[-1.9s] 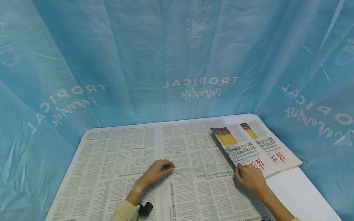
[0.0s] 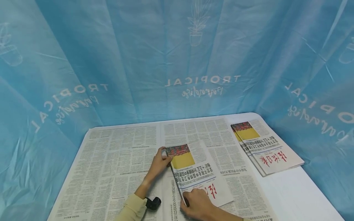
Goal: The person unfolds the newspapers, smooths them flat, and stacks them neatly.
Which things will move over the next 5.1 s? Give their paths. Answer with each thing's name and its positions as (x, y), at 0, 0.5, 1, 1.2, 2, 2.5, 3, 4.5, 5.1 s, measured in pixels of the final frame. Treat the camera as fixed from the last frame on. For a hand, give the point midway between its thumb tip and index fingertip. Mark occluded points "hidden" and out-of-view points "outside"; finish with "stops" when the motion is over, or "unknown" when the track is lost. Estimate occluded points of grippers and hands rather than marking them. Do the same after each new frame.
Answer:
Chinese newspaper with red masthead: (197, 173) (197, 174) (195, 175) (191, 173) (182, 181) stops
left hand: (169, 151) (170, 151) (168, 151) (166, 151) (161, 153) (166, 151) (171, 151) stops
right hand: (186, 203) (183, 205) (183, 197) (186, 193) (202, 185) (202, 186) (202, 186) (205, 178) (203, 175)

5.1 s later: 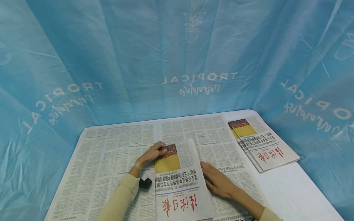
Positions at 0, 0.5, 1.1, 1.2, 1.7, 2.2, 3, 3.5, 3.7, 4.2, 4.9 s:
Chinese newspaper with red masthead: (180, 178) (180, 178) (181, 181) (181, 182) (176, 183) (173, 185) (171, 185) (176, 184) (178, 183) stops
left hand: (167, 151) (163, 151) (160, 153) (159, 153) (158, 156) (151, 167) (140, 174) (137, 166) (136, 162) (136, 164) (138, 168)
right hand: (201, 173) (198, 177) (201, 178) (201, 178) (200, 178) (201, 178) (210, 177) (216, 176) (218, 176) (219, 176) (216, 161)

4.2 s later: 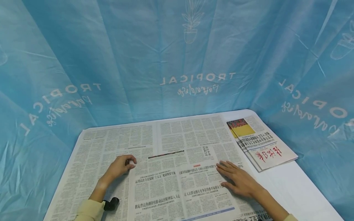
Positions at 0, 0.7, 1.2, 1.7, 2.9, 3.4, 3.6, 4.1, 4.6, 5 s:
Chinese newspaper with red masthead: (180, 183) (180, 182) (180, 183) (180, 183) (177, 181) (179, 182) (179, 182) (177, 174) (175, 164) (175, 160)
right hand: (219, 175) (215, 161) (214, 161) (214, 161) (210, 163) (212, 162) (213, 163) (215, 155) (211, 151) (211, 152)

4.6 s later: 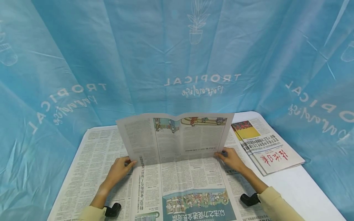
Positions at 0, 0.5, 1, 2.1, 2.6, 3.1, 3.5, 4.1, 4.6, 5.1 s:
left hand: (137, 161) (138, 161) (139, 160) (139, 160) (138, 159) (137, 160) (138, 161) (158, 158) (185, 149) (199, 148)
right hand: (215, 153) (215, 154) (214, 155) (216, 157) (216, 156) (218, 161) (224, 165) stops

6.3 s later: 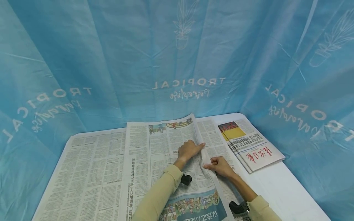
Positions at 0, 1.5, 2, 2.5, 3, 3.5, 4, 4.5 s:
Chinese newspaper with red masthead: (167, 169) (172, 168) (174, 165) (171, 168) (170, 167) (169, 166) (165, 168) (160, 168)
left hand: (200, 148) (186, 147) (177, 147) (148, 148) (138, 152) (133, 161) (124, 165) (116, 170)
right hand: (210, 168) (210, 167) (211, 167) (211, 166) (208, 165) (207, 160) (209, 159) (212, 159)

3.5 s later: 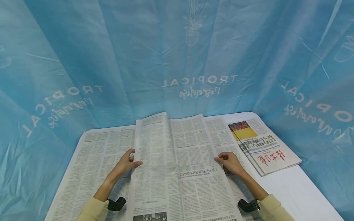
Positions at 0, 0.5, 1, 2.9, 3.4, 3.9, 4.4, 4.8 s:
Chinese newspaper with red masthead: (177, 165) (173, 167) (168, 167) (162, 169) stops
left hand: (141, 158) (133, 162) (125, 166) (95, 179) (87, 179) (78, 180) (70, 183) (67, 185)
right hand: (216, 161) (218, 160) (222, 160) (236, 159) (239, 159) (241, 159) (243, 159) (245, 158)

